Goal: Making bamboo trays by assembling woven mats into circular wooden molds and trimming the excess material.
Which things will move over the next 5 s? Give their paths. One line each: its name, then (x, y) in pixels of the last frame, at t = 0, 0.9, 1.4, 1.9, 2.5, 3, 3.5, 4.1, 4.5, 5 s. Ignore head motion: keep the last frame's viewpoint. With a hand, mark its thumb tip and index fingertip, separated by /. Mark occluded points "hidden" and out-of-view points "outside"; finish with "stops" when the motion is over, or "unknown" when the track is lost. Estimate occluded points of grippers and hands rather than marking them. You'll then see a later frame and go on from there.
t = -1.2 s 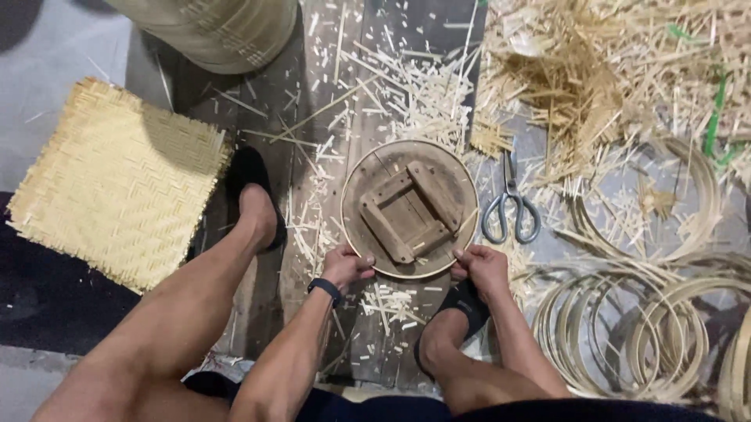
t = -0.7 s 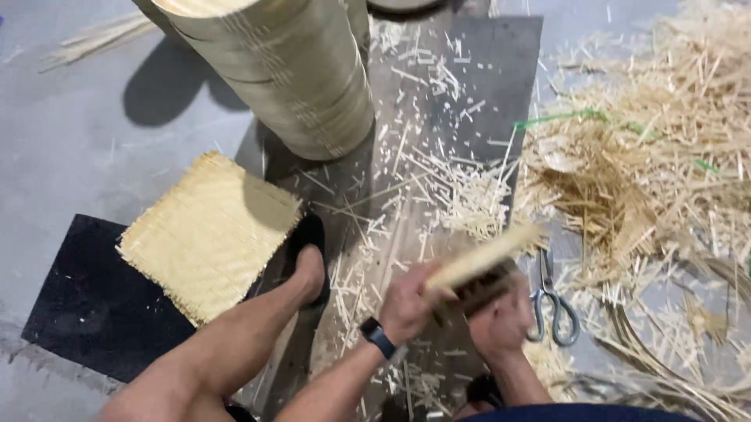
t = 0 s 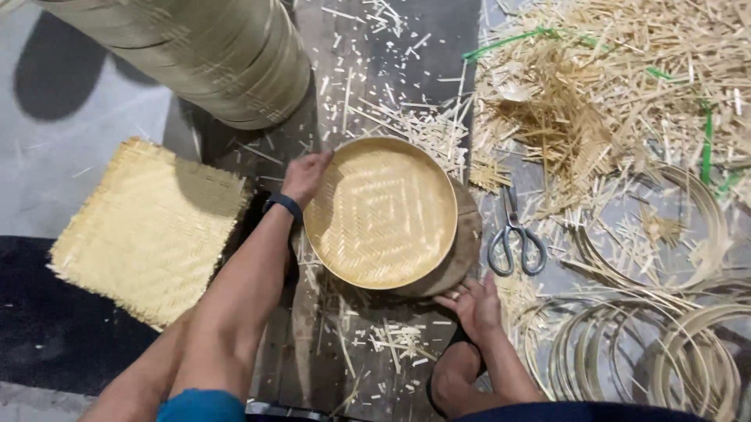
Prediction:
round woven bamboo tray: (380, 212) outside outside hidden hidden hidden hidden hidden hidden hidden
square woven bamboo mat: (150, 229) (150, 229) (150, 229) (131, 242) (166, 232) (393, 213) (442, 240) (461, 241) (443, 233) (429, 247)
left hand: (329, 148)/(329, 164) (245, 12)/(264, 9) outside (243, 204)/(203, 166) (167, 203)/(172, 208) (365, 293)/(375, 276) (382, 238)/(354, 224) (400, 254)/(401, 267) (385, 245)/(376, 239) (374, 247)/(355, 235)
right hand: (489, 270)/(458, 262) (498, 302)/(492, 302) unknown

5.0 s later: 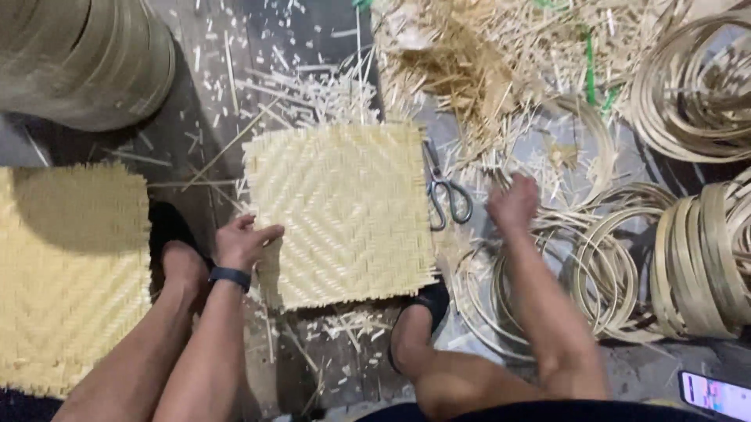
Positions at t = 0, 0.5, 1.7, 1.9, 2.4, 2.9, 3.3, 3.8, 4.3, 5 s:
square woven bamboo mat: (340, 216) (337, 222) (347, 201) (347, 201) (347, 201) (347, 201) (347, 201) (347, 201) (347, 201) (354, 210)
thin bamboo hoop: hidden (694, 103) (383, 204) (360, 176) (356, 208) (341, 202) (342, 195) (349, 206) (349, 206) (354, 212)
left hand: (279, 230)/(257, 222) (273, 232)/(206, 210) (259, 157)/(266, 179) (248, 166)/(261, 186) (247, 181)/(253, 198) (266, 207)/(258, 199) (270, 211)/(260, 205) (276, 211)/(267, 208) (294, 183)/(284, 172) (341, 148)/(333, 141)
right hand: (495, 185)/(510, 175) (660, 145)/(653, 139) (488, 146)/(475, 174) (479, 145)/(455, 169) (452, 154)/(459, 189) (409, 187)/(408, 167) (409, 185)/(415, 178) (413, 184)/(419, 179) (382, 209)/(391, 187) (351, 146)/(352, 132)

